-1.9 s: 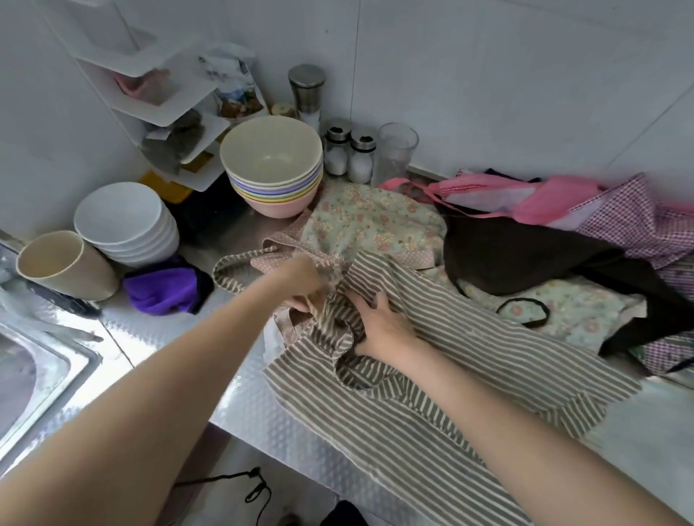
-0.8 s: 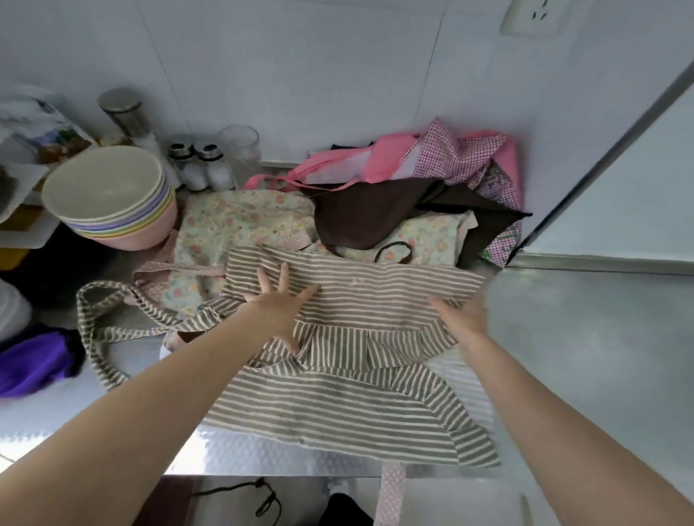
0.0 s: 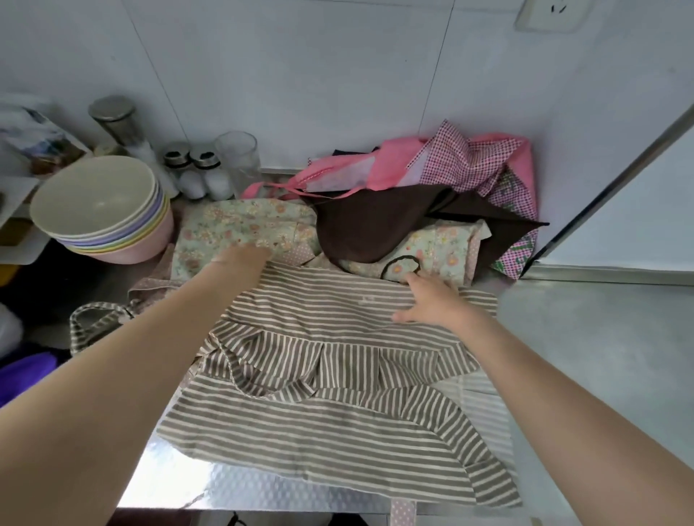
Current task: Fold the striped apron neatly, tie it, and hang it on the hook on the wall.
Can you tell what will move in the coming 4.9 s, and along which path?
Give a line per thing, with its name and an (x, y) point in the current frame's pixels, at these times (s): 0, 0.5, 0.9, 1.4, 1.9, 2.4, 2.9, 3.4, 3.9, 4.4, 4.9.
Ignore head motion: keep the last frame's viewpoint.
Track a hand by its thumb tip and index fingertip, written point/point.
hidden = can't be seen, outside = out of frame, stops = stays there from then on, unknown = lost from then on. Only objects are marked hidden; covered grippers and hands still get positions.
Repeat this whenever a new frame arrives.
brown and white striped apron: (342, 380) (339, 376) (340, 372) (335, 366) (327, 372) (328, 393) (346, 372) (325, 372) (316, 379) (323, 378) (323, 375)
left hand: (257, 272)/(266, 256) (263, 263)/(246, 291) (246, 276)/(236, 278) (246, 275)/(252, 255) (205, 356)/(210, 356) (243, 389)/(226, 385) (272, 365)/(278, 313) (193, 345)/(185, 353) (184, 361)/(177, 367) (189, 359)/(191, 362) (189, 356)/(177, 363)
right hand: (389, 313)/(400, 273) (399, 314)/(397, 284) (394, 325)/(398, 277) (388, 296)/(395, 277) (430, 410)/(413, 386) (362, 412)/(377, 415) (292, 382)/(305, 323) (241, 309)/(191, 299) (204, 311)/(200, 316) (218, 308)/(235, 300) (232, 289)/(240, 287)

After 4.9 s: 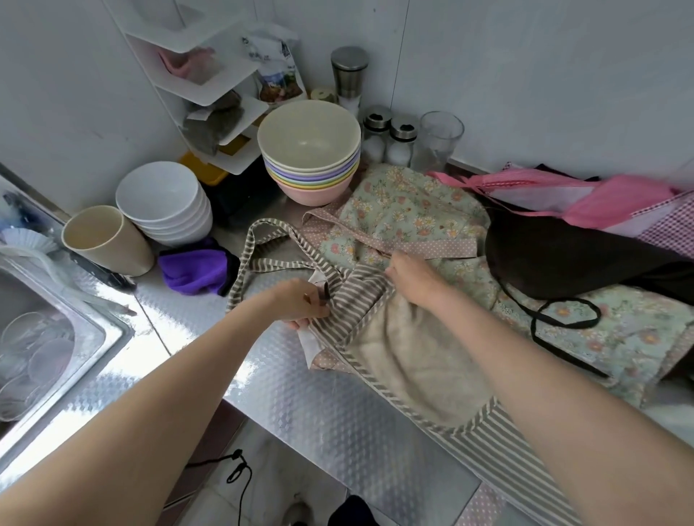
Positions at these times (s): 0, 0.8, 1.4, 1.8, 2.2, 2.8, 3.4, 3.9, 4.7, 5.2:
brown and white striped apron: (442, 393) (462, 334) (468, 323) (467, 329) (470, 337) (467, 334) (481, 304) (482, 297) (485, 280) (478, 367)
left hand: (326, 310)/(315, 311) (411, 184)/(412, 189) (431, 278)/(425, 279) (405, 335)/(402, 328) (392, 375)/(395, 378) (379, 395)/(390, 379) (423, 363)/(396, 376) (459, 399)/(469, 381) (420, 336)/(426, 316) (404, 367)/(393, 383)
right hand: (385, 266)/(388, 267) (468, 260)/(469, 245) (517, 267)/(543, 268) (483, 362)/(525, 323) (484, 443)/(482, 406) (491, 458)/(475, 418) (511, 377)/(508, 404) (514, 379)/(510, 384) (478, 374)/(478, 347) (495, 425)/(490, 430)

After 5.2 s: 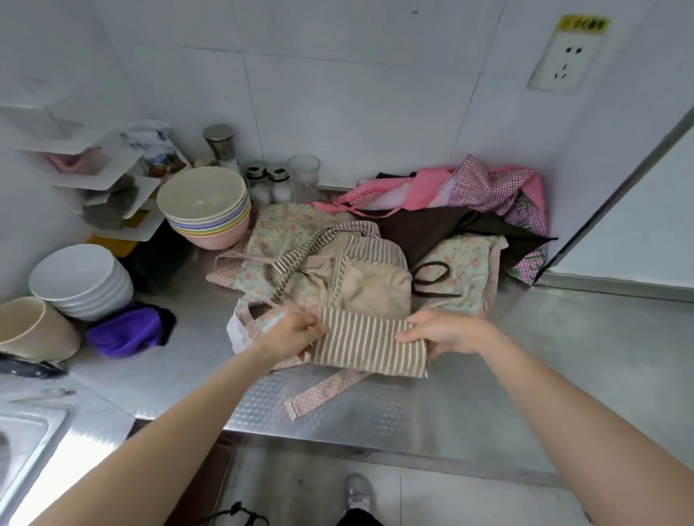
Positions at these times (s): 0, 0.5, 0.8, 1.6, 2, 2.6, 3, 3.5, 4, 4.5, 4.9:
brown and white striped apron: (371, 306) (369, 331) (370, 328) (368, 310) (368, 305) (370, 298) (368, 293) (369, 364) (364, 349) (372, 348) (373, 350)
left hand: (325, 327)/(321, 343) (350, 354)/(347, 330) (363, 397)/(378, 351) (343, 346)/(334, 348) (339, 318)/(322, 332) (369, 345)/(372, 304) (338, 318)/(354, 284) (340, 374)/(339, 354) (338, 326)/(319, 343) (373, 343)/(357, 322) (376, 345)/(361, 327)
right hand: (394, 339)/(391, 343) (391, 349)/(397, 370) (390, 341)/(396, 346) (391, 356)/(392, 357) (382, 316)/(391, 330) (384, 319)/(388, 299) (388, 328)/(382, 294) (387, 385)/(390, 356) (390, 308)/(396, 320) (386, 295)/(391, 303) (357, 291)/(362, 293)

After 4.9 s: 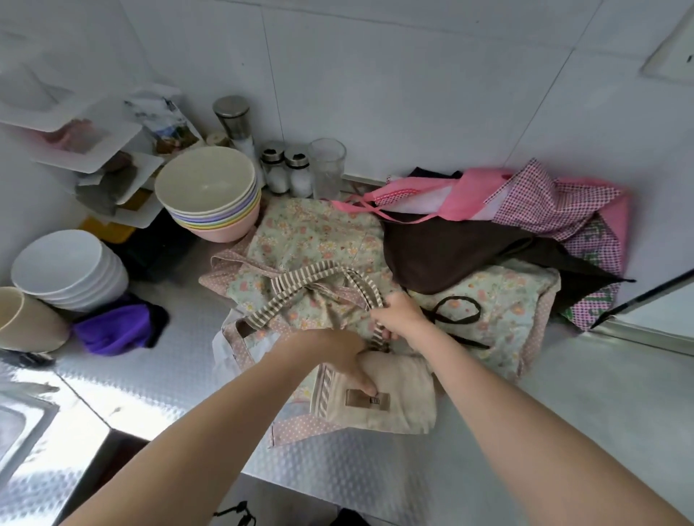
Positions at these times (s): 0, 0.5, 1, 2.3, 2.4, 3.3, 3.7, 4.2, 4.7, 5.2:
brown and white striped apron: (377, 390) (380, 392) (338, 341) (392, 387) (393, 389) (433, 291) (415, 340) (391, 385) (398, 386) (384, 378)
left hand: (380, 390)/(369, 357) (380, 391)/(360, 362) (356, 331)/(341, 328) (398, 384)/(399, 365) (397, 387)/(395, 366) (417, 310)/(403, 345) (429, 311)/(434, 337) (397, 332)/(407, 344) (405, 341)/(400, 335) (406, 362)/(406, 317)
right hand: (369, 315)/(375, 317) (356, 210)/(353, 246) (451, 335)/(446, 356) (382, 318)/(405, 335) (384, 316)/(404, 331) (500, 241)/(494, 259) (441, 324)/(448, 308) (403, 344)/(387, 320) (395, 326)/(391, 348) (389, 320)/(397, 346)

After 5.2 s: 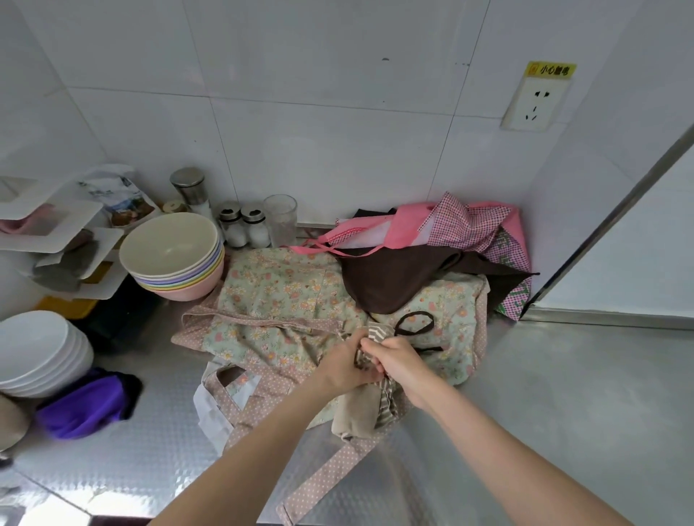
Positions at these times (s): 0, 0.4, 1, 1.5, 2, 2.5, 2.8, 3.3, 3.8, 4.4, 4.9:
brown and white striped apron: (364, 390) (359, 396) (376, 394) (376, 390) (368, 391) (363, 371) (372, 379) (370, 389) (366, 392) (363, 396) (356, 387)
left hand: (381, 372)/(374, 334) (371, 374)/(372, 343) (365, 339)/(367, 354) (370, 345)/(368, 353) (354, 345)/(351, 354) (344, 342)/(345, 344) (356, 337)/(362, 341) (367, 351)/(367, 347) (352, 350)/(356, 352) (350, 337)/(350, 353) (341, 329)/(333, 349)
right hand: (360, 337)/(371, 358) (360, 349)/(361, 366) (398, 379)/(369, 357) (384, 365)/(381, 364) (379, 394)/(380, 404) (368, 342)/(366, 340) (385, 339)/(389, 338) (366, 330)/(362, 338) (365, 353)/(356, 356) (357, 362)/(360, 342) (349, 364)/(363, 372)

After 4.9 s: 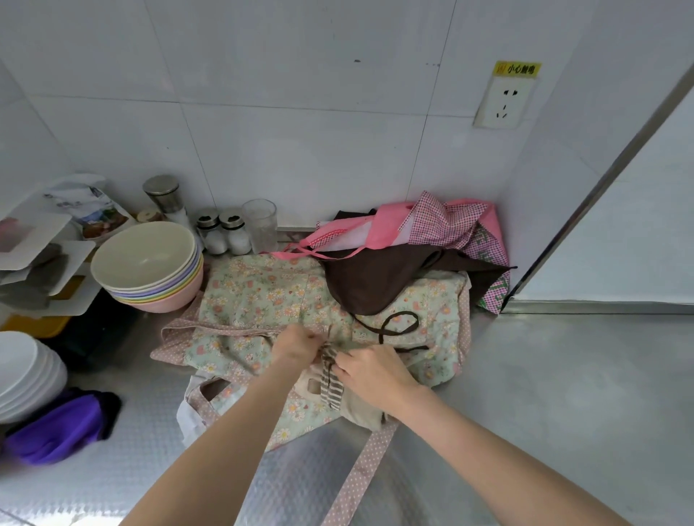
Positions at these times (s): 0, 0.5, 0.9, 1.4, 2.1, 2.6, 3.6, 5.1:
brown and white striped apron: (342, 390) (340, 380) (415, 344) (634, 290) outside outside outside hidden
left hand: (324, 332)/(317, 354) (337, 318)/(323, 342) (415, 297)/(398, 276) (621, 287)/(612, 231) outside outside outside unknown
right hand: (334, 367)/(348, 374) (329, 353)/(342, 347) (411, 309)/(429, 313) (673, 252)/(663, 241) outside outside unknown

